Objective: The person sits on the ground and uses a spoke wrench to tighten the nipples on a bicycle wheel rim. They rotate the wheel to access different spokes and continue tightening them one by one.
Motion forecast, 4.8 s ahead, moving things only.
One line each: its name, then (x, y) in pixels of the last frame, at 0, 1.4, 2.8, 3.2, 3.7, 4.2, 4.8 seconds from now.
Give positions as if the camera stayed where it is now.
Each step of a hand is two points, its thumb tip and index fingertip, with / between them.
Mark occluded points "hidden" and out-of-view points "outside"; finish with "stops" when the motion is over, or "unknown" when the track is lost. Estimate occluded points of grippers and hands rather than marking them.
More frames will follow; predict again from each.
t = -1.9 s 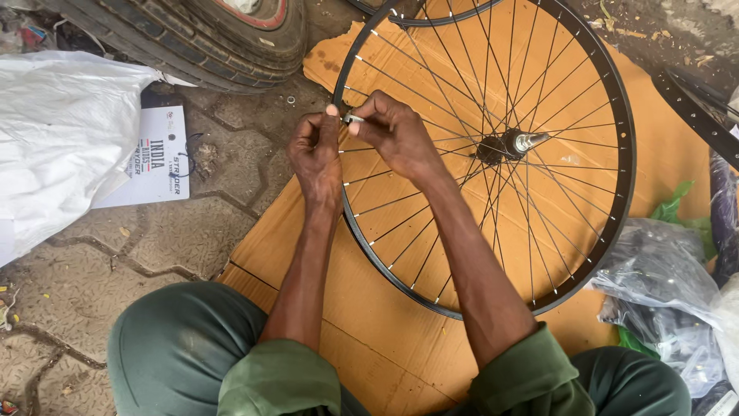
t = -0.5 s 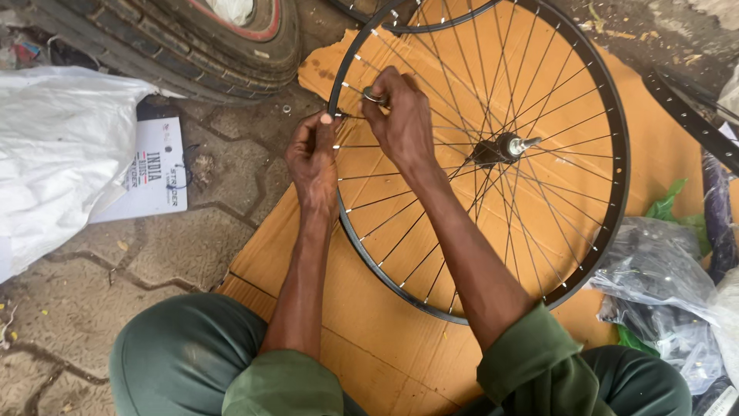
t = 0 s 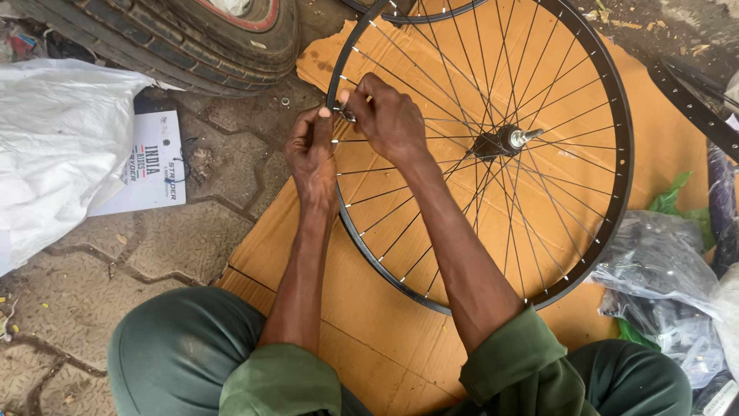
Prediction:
round silver spoke wrench: (348, 113) (365, 103) (343, 138) (350, 142) (349, 142) (363, 170) (352, 170)
left hand: (324, 110)/(336, 113) (328, 112)/(333, 105) (320, 110)/(317, 151) (322, 112)/(316, 152) (322, 110)/(314, 149) (321, 108)/(313, 148) (319, 108)/(319, 142)
right hand: (344, 97)/(362, 112) (360, 118)/(367, 90) (333, 148)/(350, 145) (348, 162)/(353, 142) (339, 146)/(361, 144) (358, 180)/(358, 157) (354, 181)/(355, 163)

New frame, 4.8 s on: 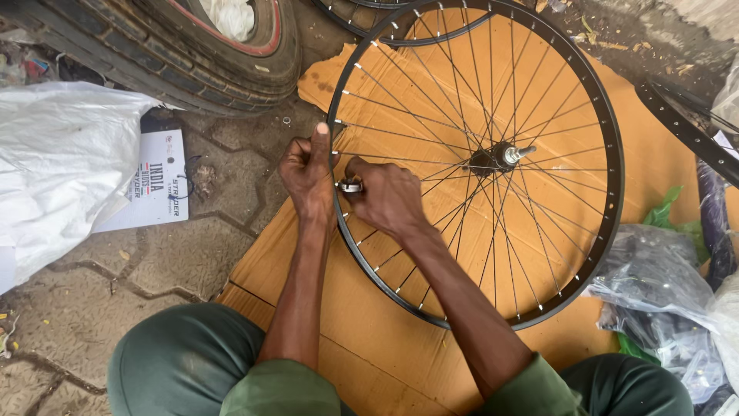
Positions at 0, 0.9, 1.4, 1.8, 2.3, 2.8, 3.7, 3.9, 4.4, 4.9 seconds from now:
round silver spoke wrench: (351, 186) (348, 132) (352, 114) (363, 126) (345, 142) (340, 143) (349, 166) (345, 169) (346, 199) (346, 164)
left hand: (319, 126)/(319, 159) (324, 131)/(332, 129) (324, 128)/(327, 148) (327, 133)/(332, 142) (324, 134)/(330, 146) (325, 135)/(330, 143) (324, 130)/(329, 135) (322, 134)/(329, 136) (324, 129)/(329, 132) (329, 126)/(331, 115)
right hand: (354, 196)/(355, 179) (346, 143)/(353, 131) (341, 124)/(365, 107) (353, 141)/(373, 111) (345, 128)/(361, 138) (349, 152)/(350, 146) (343, 186)/(362, 178) (350, 184)/(357, 175) (348, 188)/(362, 196) (350, 178)/(345, 167)

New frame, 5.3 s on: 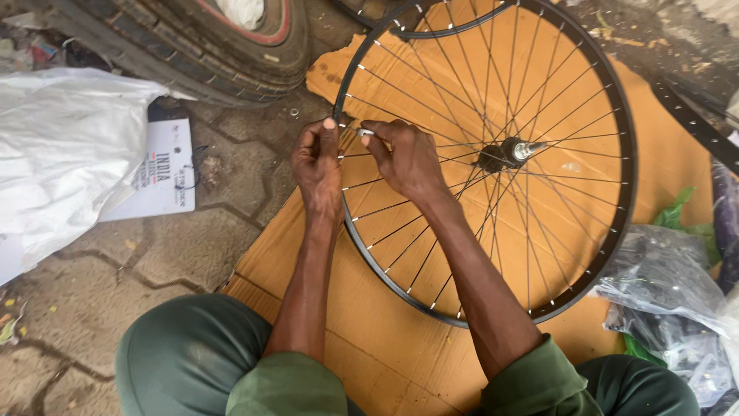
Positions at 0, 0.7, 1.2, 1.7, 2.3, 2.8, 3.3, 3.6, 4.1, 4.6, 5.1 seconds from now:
round silver spoke wrench: (366, 133) (356, 130) (356, 128) (360, 121) (350, 154) (353, 156) (365, 155) (347, 158) (373, 176) (353, 186) (351, 152)
left hand: (327, 120)/(339, 123) (332, 122)/(345, 127) (330, 123)/(343, 128) (329, 121)/(342, 127) (327, 122)/(341, 125) (327, 124)/(339, 127) (326, 124)/(337, 126) (326, 122)/(336, 125) (327, 119)/(339, 121) (326, 121)/(336, 122) (334, 121)/(336, 107)
right hand: (364, 140)/(364, 126) (357, 137)/(364, 126) (354, 143)/(369, 126) (361, 116)/(376, 118) (341, 166)/(357, 161) (349, 181)/(358, 159) (354, 171)/(367, 153) (344, 153)/(363, 161) (368, 195)/(368, 168) (352, 180)/(360, 184) (350, 154)/(361, 151)

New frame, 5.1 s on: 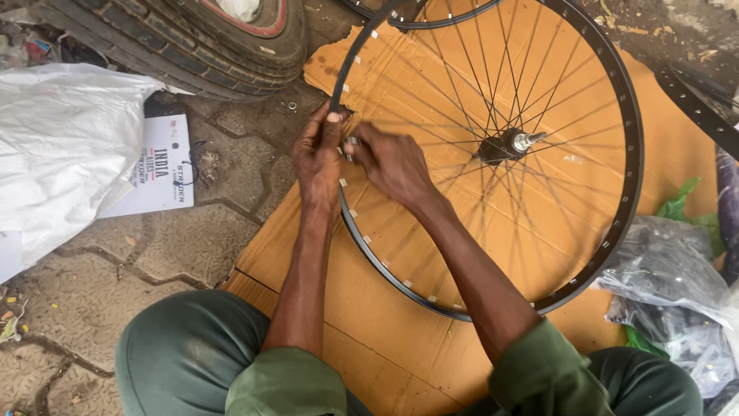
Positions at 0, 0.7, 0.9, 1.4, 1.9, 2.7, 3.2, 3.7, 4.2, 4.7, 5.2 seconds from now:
round silver spoke wrench: (351, 146) (372, 93) (370, 127) (350, 122) (364, 144) (350, 153) (353, 134) (374, 124) (351, 121) (364, 151) (346, 152)
left hand: (333, 115)/(335, 100) (329, 117)/(338, 122) (329, 117)/(340, 120) (329, 118)/(338, 126) (329, 117)/(339, 117) (327, 116)/(337, 122) (330, 115)/(336, 105) (328, 118)/(336, 116) stops
right hand: (350, 148)/(361, 144) (373, 110)/(381, 91) (365, 143)/(369, 116) (345, 120)/(361, 129) (362, 159)/(366, 135) (355, 160)/(358, 152) (350, 151)/(360, 129) (361, 134)/(371, 107) (346, 118)/(363, 124) (360, 158)/(359, 144) (352, 167)/(362, 159)

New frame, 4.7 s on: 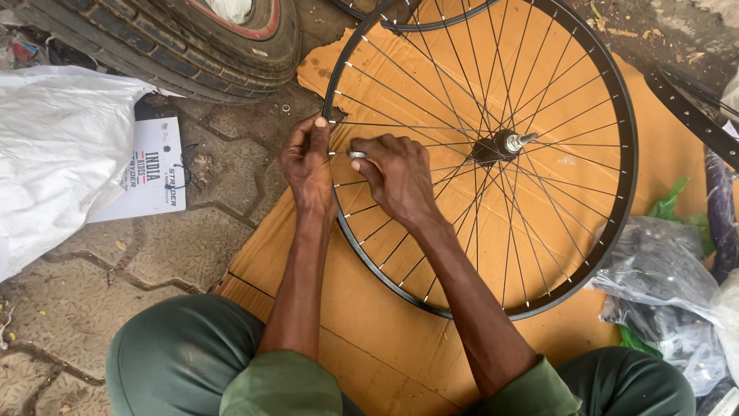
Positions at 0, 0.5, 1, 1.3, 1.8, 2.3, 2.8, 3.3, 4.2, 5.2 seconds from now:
round silver spoke wrench: (358, 154) (340, 154) (365, 181) (348, 182) (355, 133) (340, 137) (359, 136) (339, 161) (347, 128) (344, 153)
left hand: (319, 119)/(327, 116) (322, 119)/(326, 114) (321, 117)/(327, 112) (319, 118)/(325, 112) (324, 120)/(329, 114) (320, 118)/(321, 141) (322, 120)/(323, 137) (319, 121)/(321, 136) (325, 118)/(328, 136) (323, 112)/(316, 156)
right hand: (354, 160)/(353, 146) (346, 170)/(356, 161) (362, 197)/(361, 176) (338, 196)/(356, 193) (353, 147)/(359, 135) (347, 121)/(359, 133) (358, 151)/(365, 131) (342, 161)/(355, 171) (353, 131)/(357, 132) (346, 146)/(363, 156)

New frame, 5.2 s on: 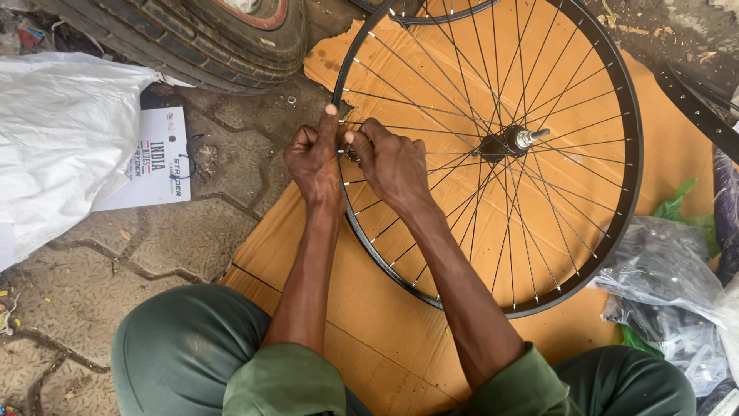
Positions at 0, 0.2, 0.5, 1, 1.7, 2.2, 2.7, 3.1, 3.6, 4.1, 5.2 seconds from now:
round silver spoke wrench: (349, 147) (348, 156) (358, 132) (367, 130) (345, 134) (347, 133) (358, 132) (352, 130) (355, 129) (373, 93) (362, 118)
left hand: (329, 105)/(320, 149) (330, 109)/(325, 147) (336, 103)/(330, 132) (326, 111)/(334, 124) (327, 113)/(328, 142) (328, 111)/(327, 140) (333, 107)/(329, 139) (330, 108)/(328, 138) (333, 109)/(330, 137) (344, 109)/(347, 105) (337, 110)/(343, 124)
right hand: (351, 139)/(368, 150) (350, 157)/(366, 158) (369, 148)/(367, 136) (361, 143)/(370, 119) (354, 150)/(364, 145) (346, 127)/(361, 139) (373, 139)/(377, 113) (353, 139)/(363, 123) (352, 131)/(357, 142) (370, 95)/(388, 95) (367, 121)/(378, 84)

